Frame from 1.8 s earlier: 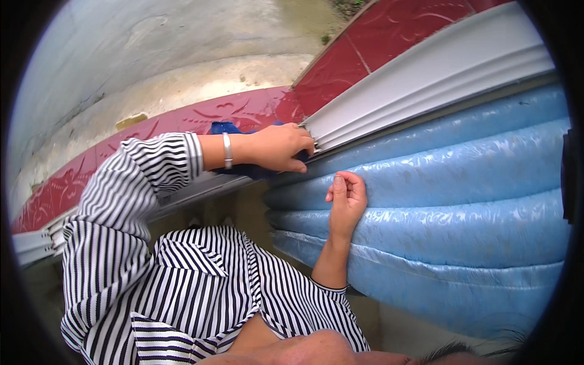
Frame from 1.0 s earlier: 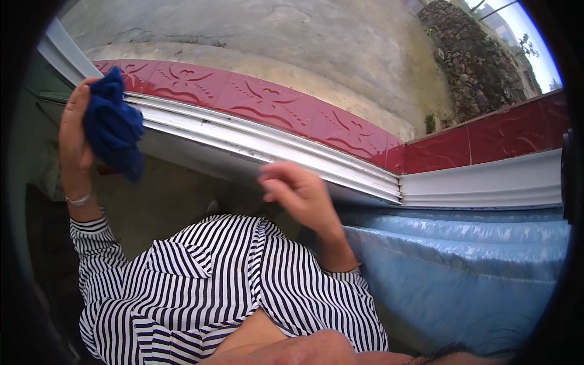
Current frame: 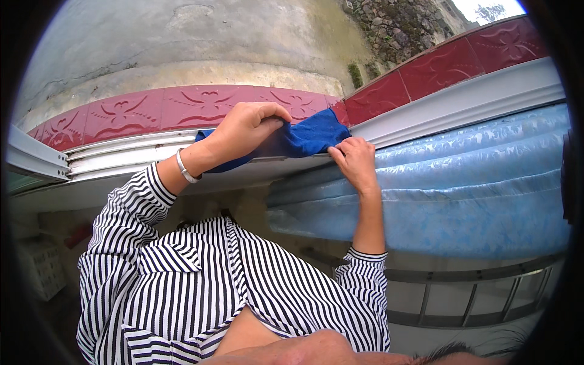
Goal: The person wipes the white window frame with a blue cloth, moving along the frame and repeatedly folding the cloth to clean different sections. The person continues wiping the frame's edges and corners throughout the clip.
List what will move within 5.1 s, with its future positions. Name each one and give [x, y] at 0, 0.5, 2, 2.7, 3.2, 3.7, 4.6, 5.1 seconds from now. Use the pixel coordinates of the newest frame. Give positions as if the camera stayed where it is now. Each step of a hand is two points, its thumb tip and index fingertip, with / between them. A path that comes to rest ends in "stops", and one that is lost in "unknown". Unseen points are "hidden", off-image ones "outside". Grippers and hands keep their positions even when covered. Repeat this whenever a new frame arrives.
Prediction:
blue cloth: [297, 137] [232, 132] [102, 164] [186, 19] [193, 48] [90, 113] [103, 97] [142, 134]
left hand: [278, 122]/[286, 117] [191, 111]/[200, 102] [76, 179]/[76, 169] [158, 11]/[165, 9] [177, 25]/[183, 25] [58, 96]/[62, 88] [77, 112]/[80, 95] [128, 158]/[134, 149]
right hand: [332, 148]/[338, 151] [281, 157]/[289, 159] [153, 163]/[133, 164] [258, 20]/[241, 14] [262, 36]/[252, 31] [168, 92]/[147, 85] [176, 107]/[175, 86] [194, 139]/[175, 143]

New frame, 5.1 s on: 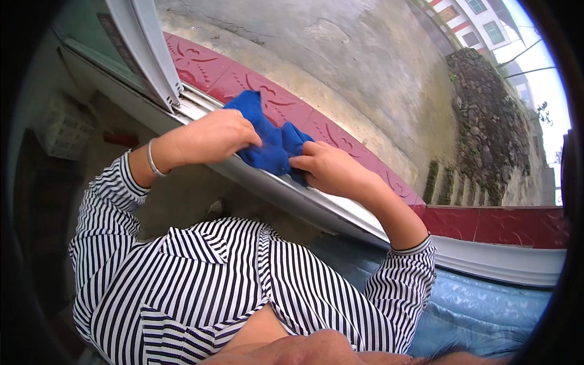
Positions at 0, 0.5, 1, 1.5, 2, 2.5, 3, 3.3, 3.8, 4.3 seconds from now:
blue cloth: [268, 139] [372, 138] [360, 83] [224, 113] [343, 172] [390, 173] [370, 190] [337, 155] [261, 83] [381, 81]
left hand: [244, 151]/[255, 147] [367, 128]/[373, 126] [370, 51]/[371, 43] [214, 108]/[213, 107] [357, 147]/[361, 139] [371, 177]/[375, 169] [340, 211]/[339, 208] [290, 173]/[292, 170] [254, 55]/[256, 52] [352, 54]/[355, 55]
right hand: [311, 174]/[292, 166] [397, 161]/[399, 144] [399, 125]/[404, 120] [242, 136]/[249, 121] [389, 166]/[385, 157] [435, 190]/[438, 190] [379, 229]/[388, 231] [328, 194]/[338, 193] [265, 73]/[270, 69] [475, 87]/[467, 85]

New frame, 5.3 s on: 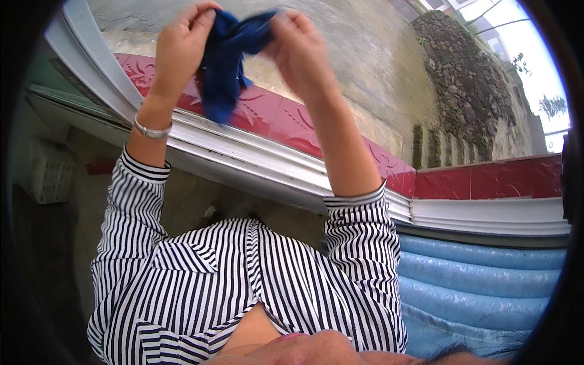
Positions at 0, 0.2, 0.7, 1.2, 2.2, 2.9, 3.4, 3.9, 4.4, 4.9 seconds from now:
blue cloth: [228, 57] [300, 45] [346, 161] [338, 161] [251, 134] [298, 60] [243, 142] [212, 144] [232, 145] [234, 124]
left hand: [227, 13]/[233, 10] [259, 27]/[264, 26] [358, 187]/[360, 184] [350, 196]/[351, 193] [200, 130]/[204, 122] [253, 21]/[261, 21] [200, 147]/[198, 135] [152, 170]/[148, 167] [163, 164]/[161, 161] [150, 154]/[148, 150]
right hand: [278, 29]/[275, 30] [385, 42]/[377, 40] [415, 203]/[418, 200] [396, 224]/[397, 223] [242, 183]/[251, 177] [407, 37]/[393, 36] [245, 91]/[246, 87] [150, 126]/[144, 116] [172, 126]/[163, 113] [191, 125]/[186, 115]

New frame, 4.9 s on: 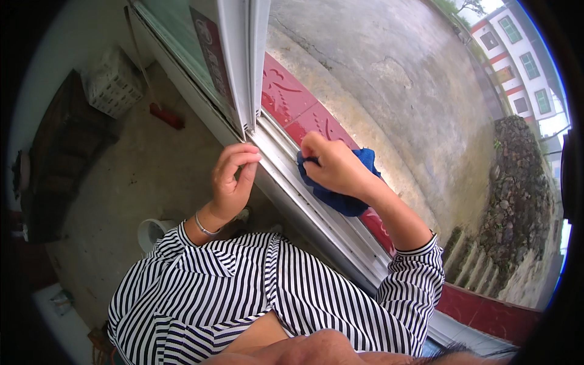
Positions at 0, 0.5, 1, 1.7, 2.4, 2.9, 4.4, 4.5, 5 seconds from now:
blue cloth: [342, 181] [341, 160] [359, 186] [380, 211] [313, 195] [314, 189] [296, 192] [292, 189] [301, 183]
left hand: [255, 161]/[257, 158] [262, 163]/[264, 159] [273, 158]/[282, 151] [314, 210]/[332, 176] [266, 174]/[269, 169] [266, 184]/[270, 165] [249, 190]/[251, 183] [248, 190]/[252, 182] [249, 188]/[256, 181]
right hand: [305, 159]/[306, 148] [270, 149]/[272, 142] [303, 162]/[304, 156] [340, 228]/[343, 218] [276, 129]/[267, 124] [292, 131]/[268, 130] [254, 141]/[251, 127] [255, 141]/[258, 124] [277, 131]/[253, 129]

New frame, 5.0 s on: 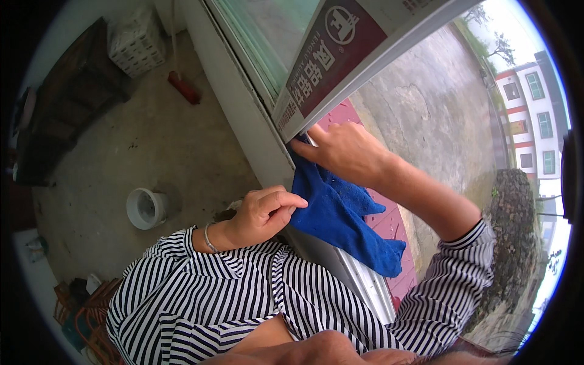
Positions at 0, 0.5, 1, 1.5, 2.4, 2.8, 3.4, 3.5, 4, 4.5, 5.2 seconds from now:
blue cloth: [339, 208] [338, 208] [349, 230] [389, 292] [366, 185] [374, 232] [437, 252] [429, 246] [340, 197] [352, 190] [375, 205]
left hand: [291, 205]/[303, 202] [287, 208]/[301, 204] [302, 211]/[311, 205] [375, 295]/[385, 295] [335, 175]/[344, 171] [343, 257]/[359, 249] [445, 245]/[451, 224] [437, 224]/[445, 208] [324, 196]/[315, 185] [296, 178]/[300, 164] [280, 169]/[280, 152]
right hand: [327, 152]/[302, 143] [319, 155]/[290, 147] [350, 215]/[321, 202] [386, 299]/[380, 295] [341, 199]/[341, 190] [368, 269]/[363, 252] [462, 268]/[464, 269] [452, 249]/[448, 243] [330, 164]/[322, 153] [313, 150]/[308, 145] [347, 223]/[344, 219]

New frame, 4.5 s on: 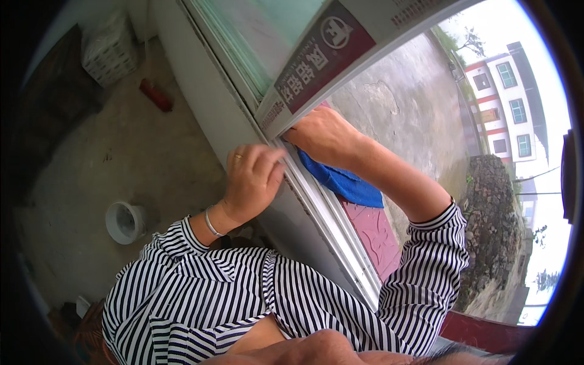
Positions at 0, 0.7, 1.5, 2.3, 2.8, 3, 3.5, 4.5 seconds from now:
blue cloth: [338, 175] [361, 188] [345, 145] [396, 209] [346, 153] [346, 147] [345, 185] [346, 160]
left hand: [281, 166]/[284, 150] [264, 158]/[263, 141] [268, 158]/[270, 142] [359, 190]/[373, 191] [315, 167]/[312, 167] [312, 173]/[307, 173] [350, 259]/[345, 257] [315, 201]/[312, 196]
right hand: [295, 138]/[290, 134] [336, 210]/[332, 206] [304, 151]/[300, 145] [415, 237]/[411, 231] [331, 194]/[330, 190] [336, 199]/[338, 198] [369, 272]/[370, 273] [349, 232]/[349, 223]

